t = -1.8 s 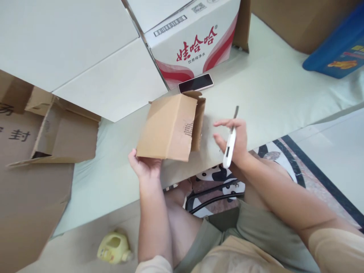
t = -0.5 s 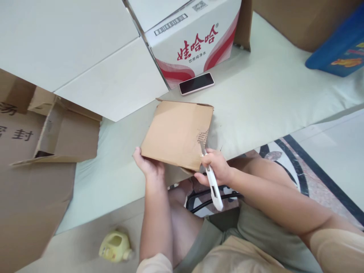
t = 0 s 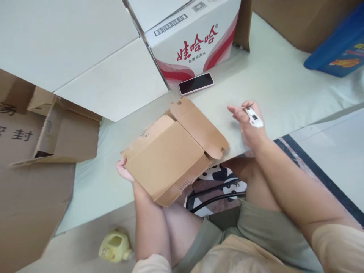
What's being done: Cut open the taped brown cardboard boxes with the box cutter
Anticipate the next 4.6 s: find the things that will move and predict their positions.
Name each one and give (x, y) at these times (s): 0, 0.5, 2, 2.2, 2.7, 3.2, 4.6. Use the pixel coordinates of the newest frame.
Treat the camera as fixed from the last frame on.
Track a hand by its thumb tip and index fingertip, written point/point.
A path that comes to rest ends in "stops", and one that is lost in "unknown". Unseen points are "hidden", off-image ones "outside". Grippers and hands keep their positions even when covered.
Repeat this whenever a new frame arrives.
white box cutter: (253, 116) (247, 125) (219, 105) (185, 117) (60, 154) (107, 150) (225, 166)
small brown cardboard box: (67, 136) (67, 136) (67, 136) (67, 136) (78, 136) (114, 134) (179, 147)
left hand: (125, 156)/(131, 157) (120, 160)/(137, 147) (134, 152)/(126, 156) (126, 158)/(118, 162) (89, 172)/(83, 176) (76, 188)/(65, 188) (155, 132)/(141, 122)
right hand: (232, 112)/(241, 109) (217, 127)/(215, 127) (198, 107)/(201, 106) (164, 119)/(170, 116) (64, 157)/(47, 159) (104, 148)/(95, 150) (203, 171)/(210, 157)

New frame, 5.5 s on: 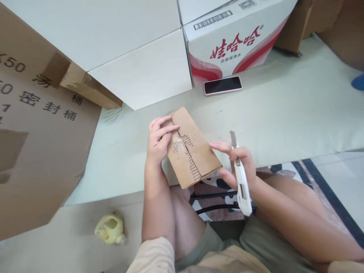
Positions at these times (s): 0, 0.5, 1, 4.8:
white box cutter: (241, 180) (238, 178) (232, 161) (254, 144)
small brown cardboard box: (191, 149) (164, 147) (201, 143) (201, 121)
right hand: (215, 172)/(227, 162) (208, 173)/(217, 160) (211, 155)/(218, 144) (231, 134)/(249, 128)

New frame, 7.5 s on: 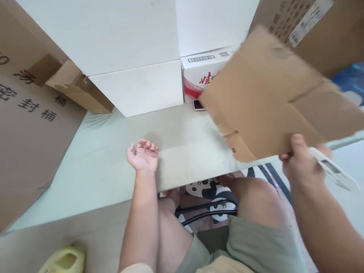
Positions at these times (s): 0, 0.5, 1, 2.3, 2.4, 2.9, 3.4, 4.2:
white box cutter: hidden hidden (273, 80) (163, 114) (155, 117) (233, 173) (227, 150) (230, 150)
small brown cardboard box: (80, 89) (80, 89) (80, 89) (106, 134) (109, 139) (182, 144) (183, 133) (185, 121)
left hand: (131, 140)/(142, 143) (139, 132)/(150, 136) (129, 136)/(140, 141) (75, 177)/(80, 171) (73, 174)/(78, 166) (162, 133)/(158, 124) unknown

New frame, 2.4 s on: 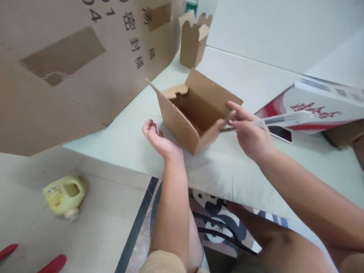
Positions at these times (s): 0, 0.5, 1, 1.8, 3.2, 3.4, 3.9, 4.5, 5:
white box cutter: (276, 120) (342, 231) (296, 189) (338, 202) (351, 197) (346, 196) (320, 191) (306, 191) (280, 178)
small brown cardboard box: (193, 112) (286, 162) (283, 150) (280, 136) (281, 159) (282, 159) (285, 159) (279, 154) (250, 130)
left hand: (150, 127)/(154, 122) (259, 138)/(252, 125) unknown
right hand: (230, 121)/(225, 105) (296, 189)/(306, 176) (286, 170)/(275, 168) (323, 179)/(296, 167) (360, 178)/(327, 166) (349, 175)/(324, 166) (327, 175)/(311, 165) (310, 174)/(286, 166) (273, 163)/(270, 159)

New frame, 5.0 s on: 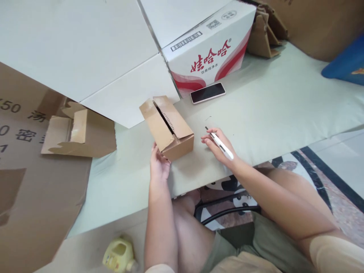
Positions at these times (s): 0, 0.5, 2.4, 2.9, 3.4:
white box cutter: (221, 145) (206, 154) (213, 146) (223, 145) (217, 151)
small brown cardboard box: (168, 129) (163, 132) (167, 129) (179, 133) (176, 135)
left hand: (159, 145)/(159, 142) (172, 150)/(159, 148) unknown
right hand: (205, 139)/(207, 133) (191, 155)/(191, 143) (199, 144)/(203, 133) (202, 150)/(213, 133) (199, 157)/(214, 138)

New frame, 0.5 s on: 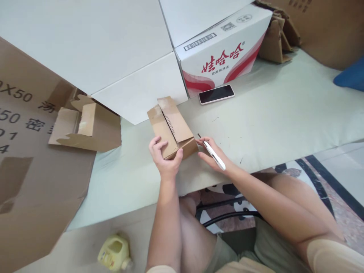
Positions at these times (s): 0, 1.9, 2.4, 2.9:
white box cutter: (213, 154) (221, 147) (232, 146) (225, 151)
small brown cardboard box: (172, 129) (175, 127) (187, 132) (184, 133)
right hand: (198, 154)/(198, 142) (205, 144)/(210, 134) (210, 150)/(221, 133) (206, 157)/(222, 139)

